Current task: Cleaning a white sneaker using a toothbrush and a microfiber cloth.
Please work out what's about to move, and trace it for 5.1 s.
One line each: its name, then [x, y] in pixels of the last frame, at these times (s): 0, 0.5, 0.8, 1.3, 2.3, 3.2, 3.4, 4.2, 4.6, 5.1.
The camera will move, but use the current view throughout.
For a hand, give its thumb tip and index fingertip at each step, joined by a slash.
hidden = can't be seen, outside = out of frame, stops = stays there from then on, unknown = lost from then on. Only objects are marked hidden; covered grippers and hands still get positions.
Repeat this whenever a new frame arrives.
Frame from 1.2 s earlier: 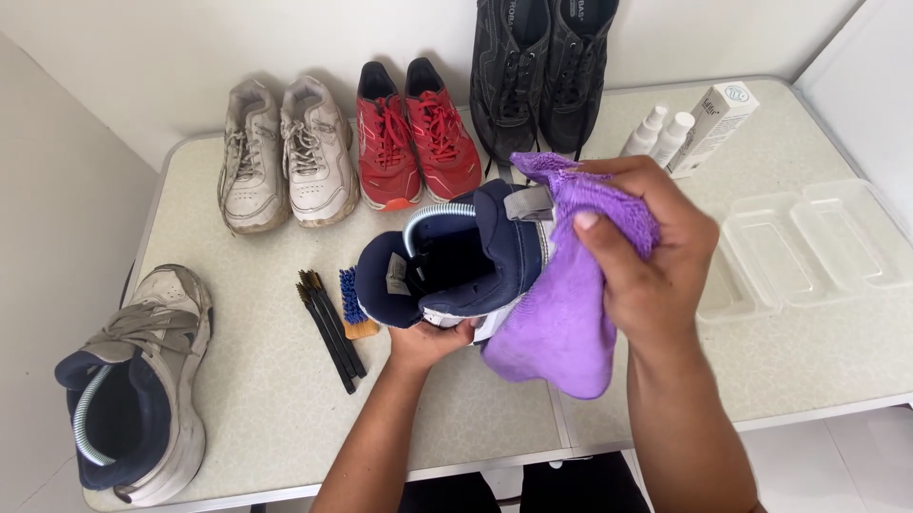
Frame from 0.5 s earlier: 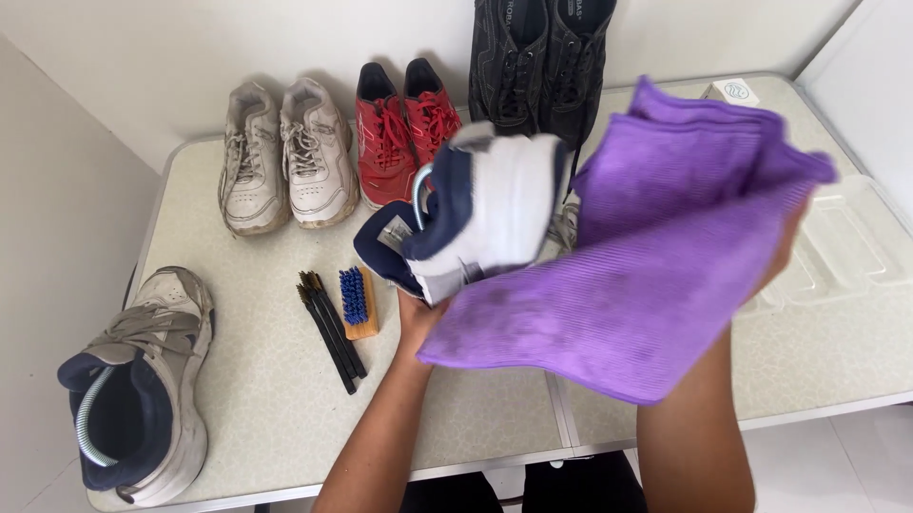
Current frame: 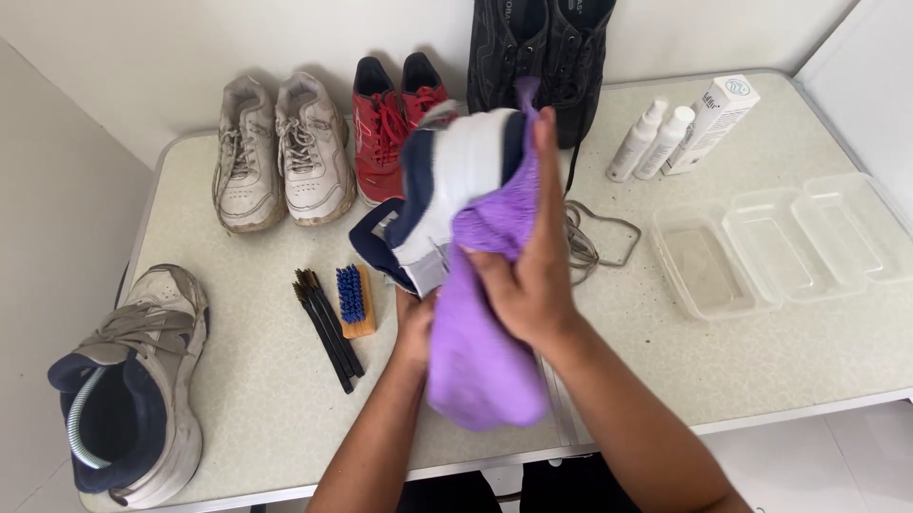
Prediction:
white and navy unlaced sneaker: [439, 207] [370, 197] [343, 204] [379, 196] [347, 217] [384, 209] [357, 206] [350, 215] [366, 220] [390, 221]
purple microfiber cloth: [488, 299] [431, 340] [473, 340] [443, 243] [532, 241] [452, 310] [439, 344] [454, 315] [505, 274] [490, 282]
left hand: [455, 282]/[426, 235] [379, 265]/[396, 252] [340, 251]/[376, 224] [404, 255]/[392, 232] [347, 270]/[392, 235] [370, 265]/[415, 240] [350, 262]/[400, 237] [352, 265]/[392, 236] [358, 270]/[388, 257] [381, 276]/[424, 255]
right hand: [482, 228]/[542, 134] [453, 331]/[447, 278] [529, 304]/[519, 315] [411, 265]/[457, 174] [580, 199]/[560, 183] [456, 373]/[445, 322] [455, 420]/[436, 380] [466, 356]/[454, 324] [523, 279]/[524, 257] [453, 229]/[476, 235]

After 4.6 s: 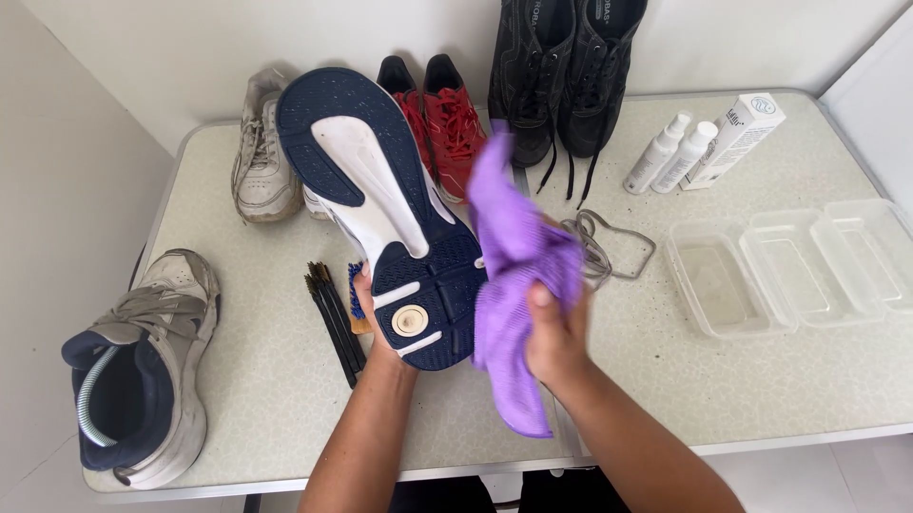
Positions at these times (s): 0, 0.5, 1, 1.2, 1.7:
white and navy unlaced sneaker: [381, 217] [404, 219] [403, 220] [383, 212] [302, 202]
purple microfiber cloth: [516, 278] [503, 284] [500, 278] [543, 266] [510, 292]
left hand: [370, 266]/[400, 255] [392, 273]/[436, 255] [392, 270]/[437, 248] [368, 266]/[414, 239] [336, 261]/[374, 227]
right hand: [535, 283]/[537, 261] [469, 229]/[491, 236] [498, 241]/[501, 219] [581, 212]/[562, 206] [561, 241]/[552, 230]

